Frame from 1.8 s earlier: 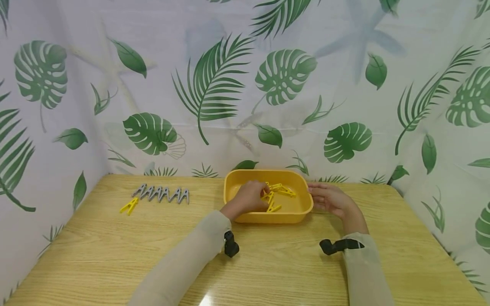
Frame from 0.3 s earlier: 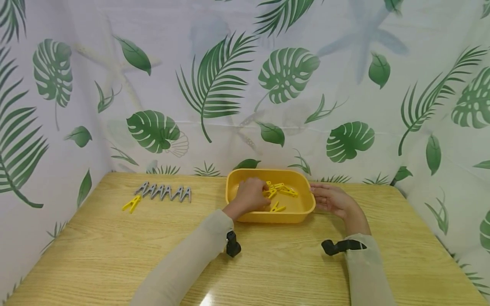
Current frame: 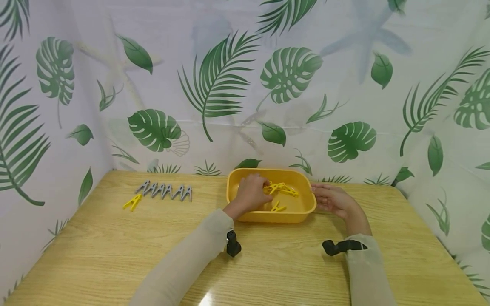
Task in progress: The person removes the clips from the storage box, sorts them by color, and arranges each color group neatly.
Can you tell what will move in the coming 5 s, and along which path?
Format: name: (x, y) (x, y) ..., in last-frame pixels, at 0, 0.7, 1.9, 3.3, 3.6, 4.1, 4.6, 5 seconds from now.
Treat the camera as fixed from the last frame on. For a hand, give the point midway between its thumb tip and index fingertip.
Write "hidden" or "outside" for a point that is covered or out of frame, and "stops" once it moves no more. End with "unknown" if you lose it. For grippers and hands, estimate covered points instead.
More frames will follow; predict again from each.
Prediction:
yellow clothes clip: (272, 188) (272, 182) (274, 181) (209, 165) (173, 177) (145, 198) (142, 203) (144, 204)
left hand: (277, 189) (277, 183) (278, 182) (220, 168) (188, 178) (161, 195) (158, 201) (159, 203)

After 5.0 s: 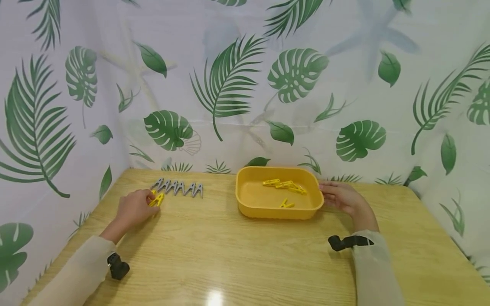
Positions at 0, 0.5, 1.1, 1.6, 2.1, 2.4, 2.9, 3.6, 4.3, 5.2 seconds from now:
yellow clothes clip: (286, 204) (286, 204) (286, 204) (286, 204) (283, 198) (284, 196) (284, 190) (271, 182) (198, 181) (164, 199)
left hand: (172, 200) (188, 188) (252, 179) (286, 194) (294, 198) (293, 197) (294, 191) (283, 181) (206, 180) (177, 199)

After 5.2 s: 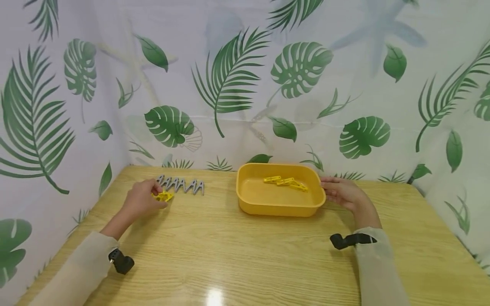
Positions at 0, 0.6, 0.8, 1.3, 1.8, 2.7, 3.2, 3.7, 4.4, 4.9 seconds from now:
yellow clothes clip: (286, 181) (286, 181) (286, 181) (286, 181) (286, 181) hidden hidden (298, 181) (283, 155) (217, 159)
left hand: (178, 196) (178, 201) (179, 201) (199, 187) (266, 175) (305, 185) (303, 184) (306, 185) (286, 159) (227, 161)

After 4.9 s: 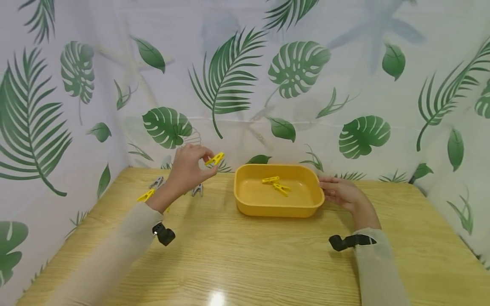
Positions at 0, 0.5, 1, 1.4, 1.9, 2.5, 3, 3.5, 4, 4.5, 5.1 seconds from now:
yellow clothes clip: (215, 160) (182, 184) (180, 197) (179, 200) stops
left hand: (226, 162) (196, 185) (195, 195) (194, 198) (193, 197) (197, 188) (235, 173) (284, 181) (292, 188) (293, 189) (296, 187)

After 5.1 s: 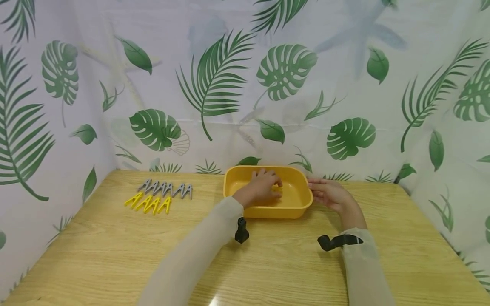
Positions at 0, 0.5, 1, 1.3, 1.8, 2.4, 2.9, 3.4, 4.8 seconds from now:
yellow clothes clip: (276, 188) (278, 180) (267, 177) (241, 171) (191, 173) (174, 191) (173, 198) (171, 202) (178, 206)
left hand: (286, 188) (288, 183) (273, 178) (249, 172) (203, 175) (187, 190) (188, 196) (185, 200) (188, 200)

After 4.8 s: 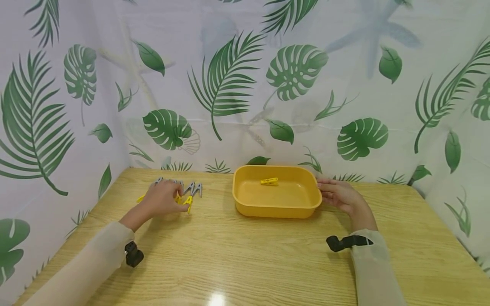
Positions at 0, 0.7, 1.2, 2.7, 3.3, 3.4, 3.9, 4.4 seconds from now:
yellow clothes clip: (269, 181) (269, 181) (269, 181) (277, 186) (277, 187) (276, 187) (269, 183) (251, 173)
left hand: (197, 198) (246, 173) (274, 171) (285, 189) (284, 193) (284, 192) (277, 185) (259, 171)

